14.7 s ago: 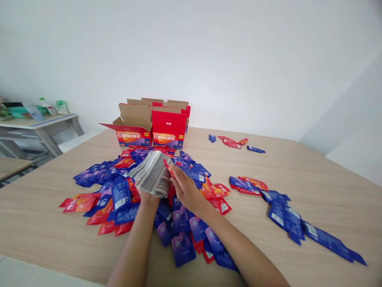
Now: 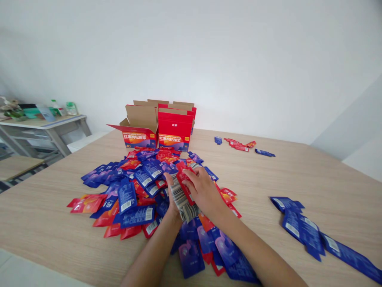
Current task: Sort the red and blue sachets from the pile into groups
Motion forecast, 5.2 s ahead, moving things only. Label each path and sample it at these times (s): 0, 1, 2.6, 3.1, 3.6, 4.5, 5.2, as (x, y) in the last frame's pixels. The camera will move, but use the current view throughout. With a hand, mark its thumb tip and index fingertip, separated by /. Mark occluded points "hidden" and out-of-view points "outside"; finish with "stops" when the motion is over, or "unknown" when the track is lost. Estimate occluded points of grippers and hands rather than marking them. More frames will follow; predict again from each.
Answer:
thick stack of sachets: (183, 198) (179, 182) (201, 187) (191, 182) (193, 182) (180, 192) (181, 188)
red sachet: (186, 180) (174, 183) hidden (170, 182) (165, 178) (186, 178) (168, 187)
left hand: (170, 172)/(186, 172) (158, 171)/(174, 176) (181, 170)/(191, 176) (169, 175)/(179, 181) (172, 173)/(182, 183) (170, 171)/(186, 172) unknown
right hand: (186, 180)/(183, 173) (182, 192)/(174, 184) (184, 189)/(179, 191) (174, 194)/(175, 181) (185, 188)/(174, 173) (193, 180)/(191, 171) (179, 190)/(181, 176)

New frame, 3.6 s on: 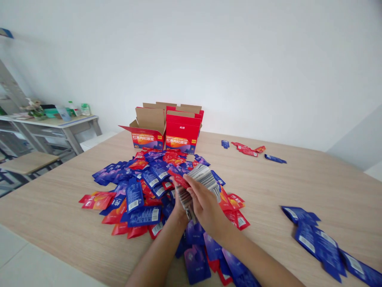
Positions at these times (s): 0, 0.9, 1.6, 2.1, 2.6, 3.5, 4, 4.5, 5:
thick stack of sachets: (200, 185) (187, 195) (187, 190) (188, 187) (187, 194) (201, 202) (208, 208) (201, 214) hidden
red sachet: (179, 180) (193, 181) (186, 185) (203, 201) hidden hidden hidden hidden hidden
blue sachet: (298, 214) (298, 214) (298, 214) (298, 214) (298, 214) (277, 205) (258, 190) (210, 194) (217, 197)
left hand: (179, 175)/(189, 185) (177, 173)/(193, 175) unknown
right hand: (192, 191)/(182, 176) (200, 183)/(198, 174) (186, 193)/(188, 179) (211, 202)/(202, 199) (208, 195)/(208, 180) (255, 201)/(264, 201) (261, 195)/(258, 192) (215, 213)/(212, 199) (215, 215)/(210, 198)

